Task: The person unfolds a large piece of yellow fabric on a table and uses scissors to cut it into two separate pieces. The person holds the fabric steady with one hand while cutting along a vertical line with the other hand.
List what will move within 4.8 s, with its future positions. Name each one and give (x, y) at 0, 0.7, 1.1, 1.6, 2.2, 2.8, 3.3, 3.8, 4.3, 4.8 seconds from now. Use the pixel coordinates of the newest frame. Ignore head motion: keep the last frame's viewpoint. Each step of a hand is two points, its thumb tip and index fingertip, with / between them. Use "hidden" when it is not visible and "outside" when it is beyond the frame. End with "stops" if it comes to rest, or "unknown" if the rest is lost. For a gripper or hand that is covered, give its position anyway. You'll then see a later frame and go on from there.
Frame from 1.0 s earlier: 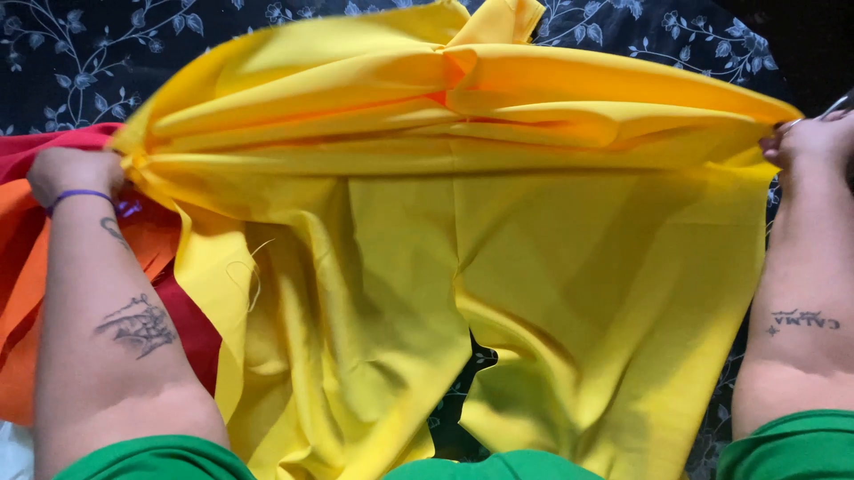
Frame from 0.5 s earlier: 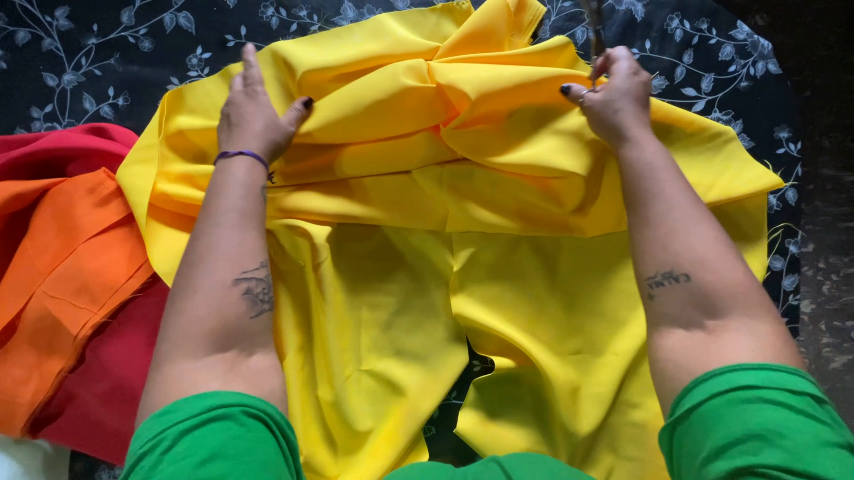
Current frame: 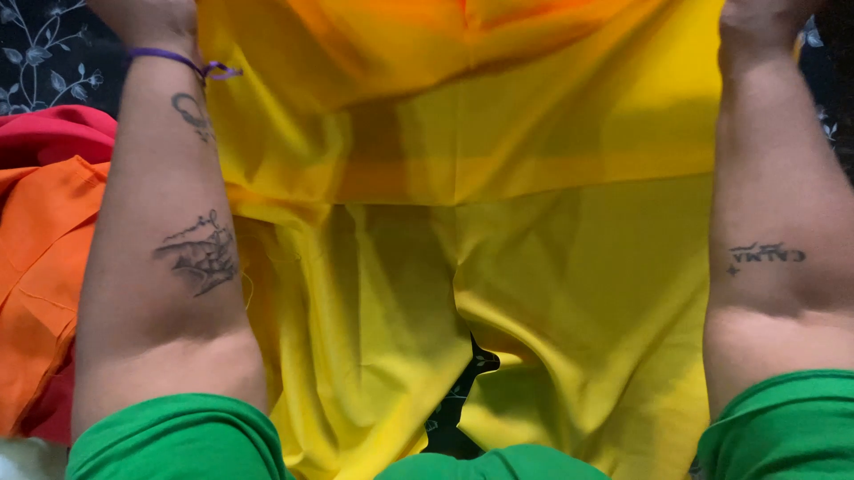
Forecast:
large yellow fabric: (454, 207) (457, 218) (451, 228) (450, 228) (442, 229) stops
metal scissors: (577, 123) (526, 270) (544, 284) (465, 318) (459, 299) (465, 317) (462, 323) (457, 280) stops
left hand: (226, 20)/outside (421, 318)/(404, 250) (403, 329)/(379, 268) (402, 339)/(372, 279) (400, 339)/(370, 279) (391, 372)/(384, 362) (387, 375)/(376, 371) stops
right hand: (677, 9)/outside (503, 315)/(523, 279) (515, 328)/(543, 298) (453, 337)/(447, 340) (445, 321)/(442, 323) (454, 345)/(449, 345) (450, 355)/(444, 354) (440, 307)/(439, 313) stops

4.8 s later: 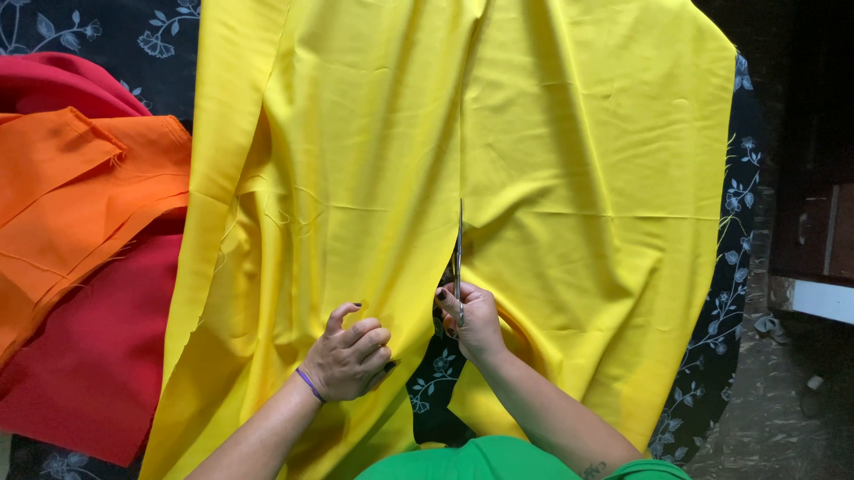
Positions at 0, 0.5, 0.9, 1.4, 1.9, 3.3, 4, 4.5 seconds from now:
metal scissors: (458, 269) (458, 270) (461, 243) (460, 239) (459, 244) (466, 208) stops
right hand: (439, 291)/(439, 299) (441, 290)/(442, 300) (448, 265)/(448, 278) (445, 257)/(449, 272) (440, 259)/(442, 271) (453, 223)/(458, 240) stops

